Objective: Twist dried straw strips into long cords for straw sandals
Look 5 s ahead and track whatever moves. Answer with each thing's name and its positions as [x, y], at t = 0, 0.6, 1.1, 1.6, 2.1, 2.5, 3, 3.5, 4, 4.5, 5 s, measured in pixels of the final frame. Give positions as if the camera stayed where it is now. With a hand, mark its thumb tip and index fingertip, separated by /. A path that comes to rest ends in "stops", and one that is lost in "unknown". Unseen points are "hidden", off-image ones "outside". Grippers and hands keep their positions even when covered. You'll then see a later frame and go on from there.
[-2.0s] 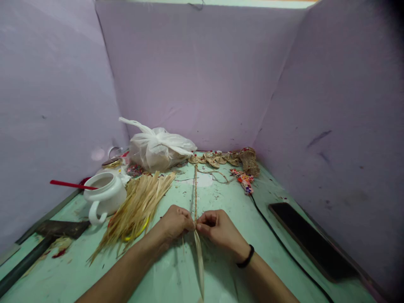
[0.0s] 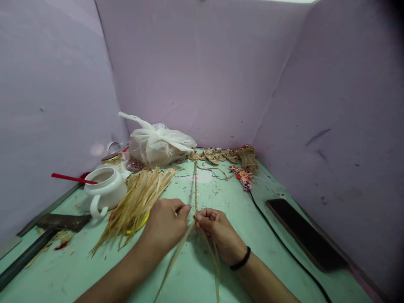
left hand: [191, 212]/[190, 224] [193, 221]/[192, 225] [198, 227]/[197, 229] [200, 226]/[198, 230] [200, 225]/[197, 228] [196, 228]/[194, 231] [192, 229]/[194, 231] [192, 230]/[194, 231] [188, 226]/[188, 234] [198, 225]/[190, 239] [192, 232]/[194, 235]
right hand: [194, 218]/[198, 224] [193, 221]/[195, 223] [223, 255]/[225, 254] [224, 258]/[223, 264] [217, 227]/[214, 216] [204, 227]/[205, 237] [195, 238]/[195, 246] [193, 224]/[200, 230] [193, 223]/[197, 230] [195, 221]/[201, 229] [199, 227]/[197, 232]

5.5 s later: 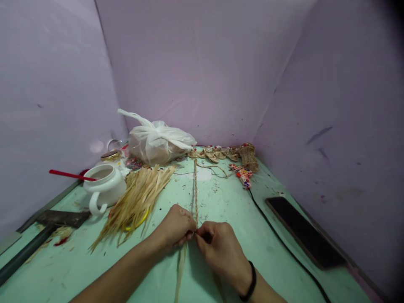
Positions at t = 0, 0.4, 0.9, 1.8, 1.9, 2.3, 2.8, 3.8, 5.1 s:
dried straw strip: hidden hidden hidden hidden hidden hidden hidden [159, 180] [187, 228]
left hand: [194, 228]/[194, 233] [197, 228]/[194, 232] [186, 233]/[186, 238] [193, 219]/[191, 228] [191, 217]/[194, 217] [190, 231]/[189, 232] [195, 229]/[194, 232] [161, 184]/[162, 188] [192, 222]/[193, 225]
right hand: [197, 237]/[195, 246] [197, 220]/[198, 222] [195, 225]/[198, 228] [195, 224]/[199, 229] [194, 222]/[199, 229] [197, 226]/[196, 231] [199, 237]/[199, 249] [190, 226]/[198, 233] [192, 223]/[196, 228]

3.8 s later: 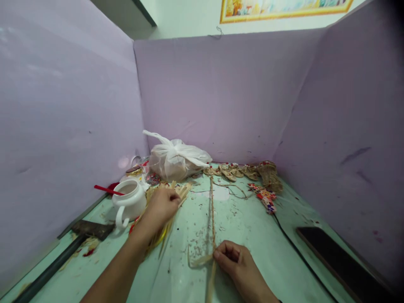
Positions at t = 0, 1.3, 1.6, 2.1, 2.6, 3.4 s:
dried straw strip: [179, 198] [207, 254] [209, 252] [193, 280] [198, 287] hidden
left hand: [180, 202]/[181, 206] [213, 248]/[214, 251] [211, 250]/[215, 255] [209, 255]/[210, 260] [219, 259]/[211, 256] [215, 258]/[215, 266]

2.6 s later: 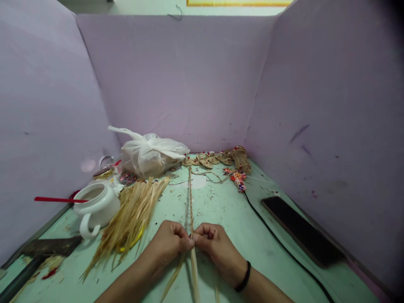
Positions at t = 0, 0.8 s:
left hand: [194, 243]/[187, 242] [190, 243]/[190, 250]

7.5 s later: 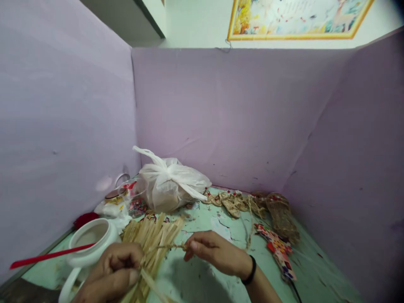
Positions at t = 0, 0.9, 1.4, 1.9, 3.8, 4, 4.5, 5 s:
braided straw cord: [177, 247] [217, 212] [202, 221] [210, 215] [209, 208] [209, 210] [212, 214] [211, 210]
left hand: [137, 271]/[137, 276] [205, 239]/[202, 241] [196, 219]/[195, 226] [197, 222]/[198, 228] [206, 215]/[204, 214] [207, 216]/[205, 215] [205, 217]/[206, 218] [205, 227]/[205, 228]
right hand: [188, 247]/[184, 262] [221, 208]/[216, 216] [203, 224]/[208, 222] [212, 214]/[210, 217] [213, 209]/[206, 205] [212, 211]/[210, 205] [219, 220]/[216, 225] [218, 220]/[215, 222]

